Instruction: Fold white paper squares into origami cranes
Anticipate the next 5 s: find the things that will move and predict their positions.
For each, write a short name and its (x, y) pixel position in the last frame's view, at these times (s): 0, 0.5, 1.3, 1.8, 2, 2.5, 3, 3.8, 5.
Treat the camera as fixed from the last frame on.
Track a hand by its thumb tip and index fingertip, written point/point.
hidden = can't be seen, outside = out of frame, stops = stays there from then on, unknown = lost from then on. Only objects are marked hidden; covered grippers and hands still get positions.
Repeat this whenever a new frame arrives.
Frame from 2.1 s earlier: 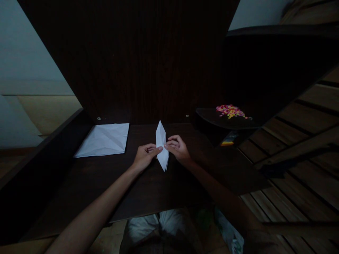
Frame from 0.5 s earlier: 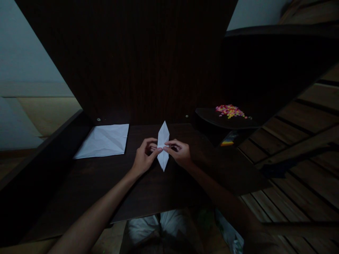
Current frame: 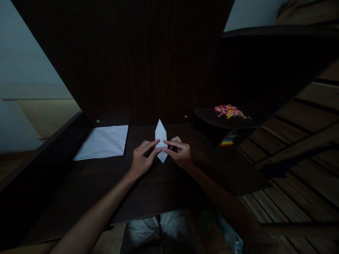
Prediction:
partly folded white origami paper: (161, 143) (160, 143) (162, 148) (165, 156) (166, 157) (165, 155) (161, 148) (159, 148) (161, 156)
left hand: (160, 150)/(161, 141) (157, 151)/(162, 145) (160, 153)/(164, 150) (162, 151)/(162, 149) (163, 153)/(162, 153) (160, 150)/(158, 152) (160, 149)/(158, 145) (159, 148)/(158, 146) (163, 154)/(164, 153)
right hand: (164, 149)/(163, 141) (164, 149)/(161, 145) (164, 151)/(163, 151) (165, 149)/(165, 148) (165, 150)/(164, 149) (163, 153)/(162, 148) (164, 148)/(164, 145) (166, 145)/(167, 144) (165, 148)/(166, 142)

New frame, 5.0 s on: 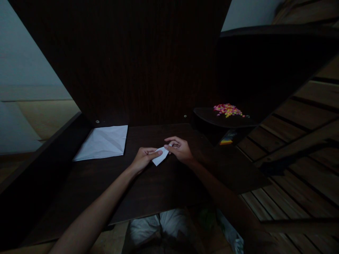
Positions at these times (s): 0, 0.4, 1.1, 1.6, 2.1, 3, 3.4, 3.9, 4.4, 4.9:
partly folded white origami paper: (160, 155) (160, 155) (158, 149) (165, 147) (162, 140) (162, 141) (163, 140) (162, 147) (160, 144) (160, 141)
left hand: (163, 153)/(164, 152) (162, 150)/(163, 152) (159, 147)/(158, 146) (165, 157)/(161, 149) (162, 151)/(161, 146) (158, 147)/(159, 145) (159, 149)/(157, 143) (163, 153)/(159, 152) (160, 149)/(156, 138) (161, 152)/(159, 144)
right hand: (165, 147)/(165, 142) (164, 147)/(166, 142) (161, 150)/(163, 149) (166, 143)/(170, 145) (163, 148)/(164, 143) (164, 149)/(165, 146) (164, 148)/(168, 140) (162, 151)/(166, 153) (162, 151)/(163, 138) (164, 148)/(164, 136)

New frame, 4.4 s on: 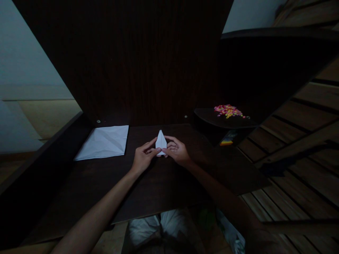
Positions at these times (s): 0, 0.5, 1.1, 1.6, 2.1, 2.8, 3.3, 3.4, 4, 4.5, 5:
left hand: (161, 149)/(157, 138) (162, 152)/(159, 145) (160, 149)/(159, 146) (160, 149)/(157, 147) (158, 149)/(157, 148) (162, 150)/(155, 149) (162, 151)/(153, 151) (161, 151)/(153, 150) (161, 151)/(156, 142) (162, 153)/(159, 145) (163, 154)/(159, 142)
right hand: (163, 151)/(164, 138) (165, 148)/(164, 136) (165, 148)/(164, 143) (165, 149)/(164, 146) (165, 149)/(165, 148) (163, 150)/(168, 146) (162, 151)/(169, 146) (162, 151)/(169, 145) (164, 150)/(167, 143) (163, 152)/(168, 147) (162, 154)/(163, 142)

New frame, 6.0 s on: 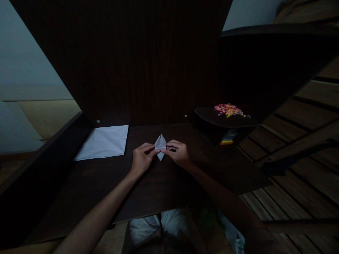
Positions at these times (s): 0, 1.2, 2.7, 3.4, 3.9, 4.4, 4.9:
right hand: (161, 152)/(163, 148) (163, 149)/(165, 147) (165, 148)/(169, 152) (165, 148)/(167, 151) (164, 149)/(164, 151) (165, 148)/(166, 150) (164, 149)/(167, 153)

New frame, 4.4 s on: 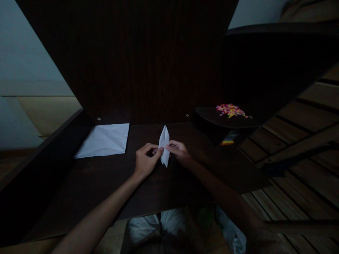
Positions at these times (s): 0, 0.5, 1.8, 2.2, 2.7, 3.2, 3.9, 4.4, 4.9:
partly folded white origami paper: (165, 147) (164, 148) (162, 155) (162, 159) (161, 158) (159, 161) (160, 163) stops
left hand: (163, 149)/(161, 151) (162, 148)/(161, 150) (166, 152)/(163, 156) (167, 154)/(163, 158) (166, 153)/(163, 155) (166, 154)/(163, 156) (168, 157)/(164, 160) stops

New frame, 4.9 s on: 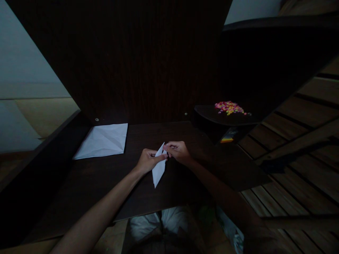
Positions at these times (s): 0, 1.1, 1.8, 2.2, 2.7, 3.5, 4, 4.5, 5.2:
partly folded white origami paper: (159, 164) (161, 161) (162, 165) (161, 164) (158, 154) (162, 149) (163, 144) (160, 153) (160, 164)
left hand: (168, 156)/(165, 160) (165, 151)/(164, 158) (168, 155)/(165, 162) (167, 155)/(166, 162) (159, 145)/(161, 148) (163, 149)/(164, 148) (161, 151)/(164, 144) (163, 149)/(159, 142) (168, 161)/(168, 157)
right hand: (163, 146)/(165, 153) (167, 141)/(168, 147) (166, 144)/(171, 153) (167, 143)/(172, 152) (169, 140)/(168, 141) (165, 144)/(167, 144) (163, 147)/(164, 146) (165, 145)/(166, 146) (167, 153)/(166, 153)

